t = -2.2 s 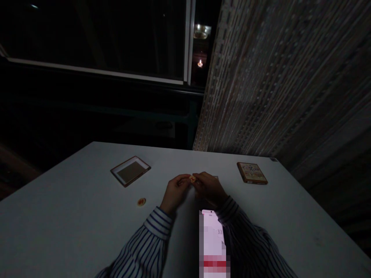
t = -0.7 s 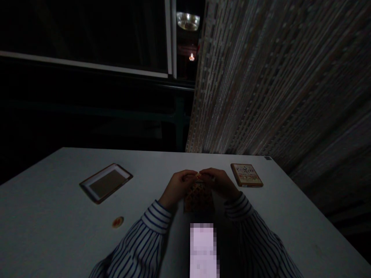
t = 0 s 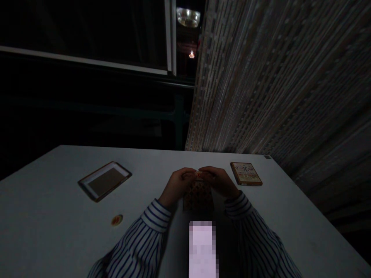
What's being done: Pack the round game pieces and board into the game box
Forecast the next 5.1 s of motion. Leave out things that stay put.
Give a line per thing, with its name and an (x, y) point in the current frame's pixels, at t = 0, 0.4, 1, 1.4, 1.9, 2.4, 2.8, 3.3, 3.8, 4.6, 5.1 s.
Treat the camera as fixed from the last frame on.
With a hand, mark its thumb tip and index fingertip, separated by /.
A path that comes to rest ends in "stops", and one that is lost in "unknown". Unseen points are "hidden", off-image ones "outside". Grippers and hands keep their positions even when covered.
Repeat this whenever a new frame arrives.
round wooden game piece: (198, 174) (199, 175) (199, 176) (200, 176) (200, 176) (202, 177) (204, 179) hidden hidden hidden hidden
left hand: (198, 176)/(197, 173) (200, 177)/(201, 175) (200, 177)/(200, 176) (200, 177)/(199, 176) (199, 176)/(199, 176) (189, 173)/(189, 172) (185, 178)/(186, 178) stops
right hand: (201, 176)/(198, 172) (201, 176)/(200, 175) (199, 180)/(196, 176) (199, 180)/(197, 175) (199, 182)/(197, 175) (202, 178)/(201, 175) (205, 183)/(202, 177) (204, 184)/(203, 181) stops

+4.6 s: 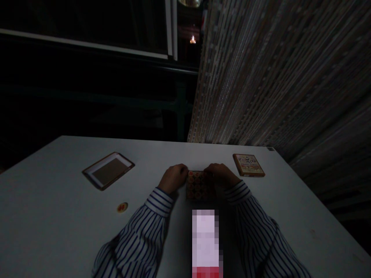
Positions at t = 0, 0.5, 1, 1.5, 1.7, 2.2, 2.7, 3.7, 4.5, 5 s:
left hand: (188, 170)/(189, 171) (188, 170)/(189, 171) (188, 170)/(189, 170) (188, 170)/(189, 170) (188, 170)/(189, 170) (188, 168)/(189, 168) (186, 171)/(187, 171) (131, 197)/(132, 190) (125, 215)/(124, 204) (124, 212)/(125, 207)
right hand: (207, 175)/(204, 174) (206, 175)/(203, 173) (206, 176)/(202, 173) (206, 175)/(203, 173) (208, 174)/(203, 171) (211, 167)/(206, 166) (212, 167)/(206, 164) (180, 178)/(176, 175) (144, 202)/(141, 204) (139, 208)/(136, 208)

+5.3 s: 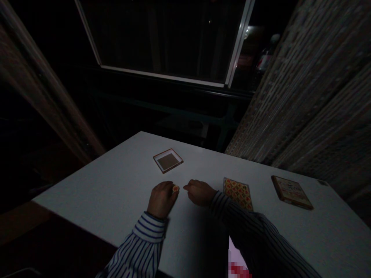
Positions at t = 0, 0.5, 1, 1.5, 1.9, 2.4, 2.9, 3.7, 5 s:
round wooden game piece: (176, 189) (180, 183) (198, 180) (218, 177) (228, 174) (242, 172) (249, 171) (244, 171) (244, 170)
left hand: (177, 190)/(176, 187) (182, 186)/(181, 182) (201, 182)/(199, 177) (220, 180)/(218, 174) (229, 177)/(228, 172) (243, 175)/(242, 172) (251, 174)/(250, 170) (246, 171)/(245, 170) (245, 170)/(244, 169)
right hand: (189, 193)/(186, 192) (197, 187)/(190, 183) (216, 181)/(209, 174) (232, 178)/(225, 172) (240, 175)/(234, 175) (247, 173)/(243, 173) (252, 171)/(249, 170) (248, 173)/(244, 172) (248, 173)/(244, 170)

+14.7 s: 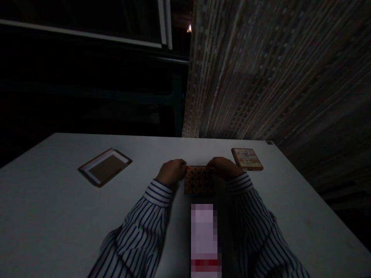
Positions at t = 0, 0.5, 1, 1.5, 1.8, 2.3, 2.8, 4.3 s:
left hand: (188, 166)/(187, 165) (188, 166)/(187, 166) (187, 167)/(187, 166) (182, 166)/(182, 164) (181, 181)/(180, 173) (184, 195)/(183, 183) (185, 194)/(186, 183) (183, 190)/(184, 180)
right hand: (210, 170)/(208, 169) (210, 170)/(208, 169) (210, 169)/(208, 166) (214, 165)/(210, 161) (217, 182)/(214, 169) (214, 195)/(212, 175) (212, 193)/(208, 178) (209, 190)/(206, 176)

